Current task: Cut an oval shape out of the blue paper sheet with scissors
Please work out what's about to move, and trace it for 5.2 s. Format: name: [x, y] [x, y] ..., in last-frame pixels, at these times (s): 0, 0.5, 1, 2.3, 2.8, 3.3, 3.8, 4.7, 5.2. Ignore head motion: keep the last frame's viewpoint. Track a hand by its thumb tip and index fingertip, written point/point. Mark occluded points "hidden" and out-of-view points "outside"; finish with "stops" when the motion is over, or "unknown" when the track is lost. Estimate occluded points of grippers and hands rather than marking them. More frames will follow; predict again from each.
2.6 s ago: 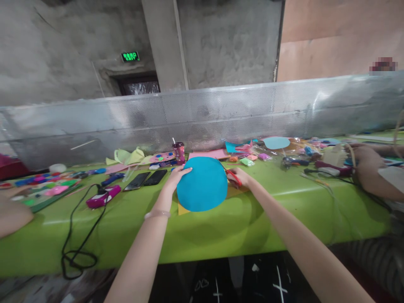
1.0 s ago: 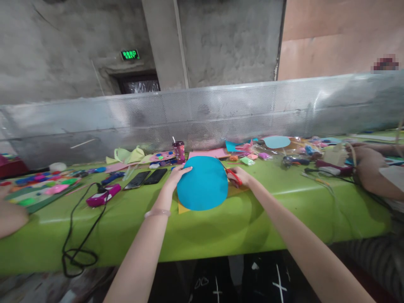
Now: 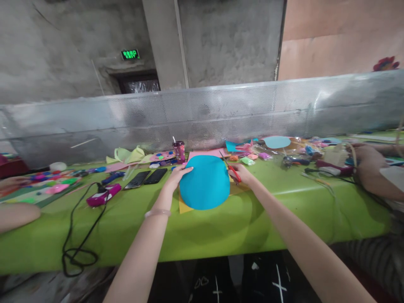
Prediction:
blue oval paper sheet: [205, 182] [205, 187] [209, 159] [205, 164] [205, 165] [205, 165] [206, 164] [201, 164] [201, 162]
red-handled scissors: [233, 172] [231, 168] [235, 155] [230, 153] stops
left hand: [194, 168]/[194, 166] [195, 168]/[195, 165] [194, 165]/[194, 164] [190, 153]/[191, 158] [189, 153]/[189, 158] [189, 153]/[190, 158] [190, 153]/[192, 158] [188, 151]/[189, 154] [187, 150]/[188, 153]
right hand: [225, 171]/[231, 174] [223, 170]/[229, 173] [228, 154]/[233, 158] [227, 156]/[229, 157] [228, 158]/[229, 158] [228, 158]/[228, 159] [229, 158]/[228, 159] [226, 158]/[229, 159] [225, 155]/[230, 158]

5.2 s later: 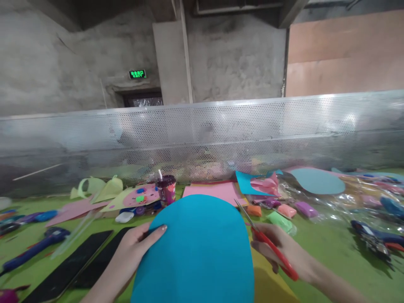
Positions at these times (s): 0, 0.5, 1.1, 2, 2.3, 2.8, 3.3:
red-handled scissors: [262, 237] [262, 242] [260, 241] [262, 244] [263, 245] [263, 246] [260, 239]
right hand: [250, 240]/[263, 247] [254, 251]/[258, 252] [253, 246]/[260, 252] [255, 253]/[259, 254] [253, 253]/[257, 254] [253, 254]/[261, 257] [249, 240]/[260, 248]

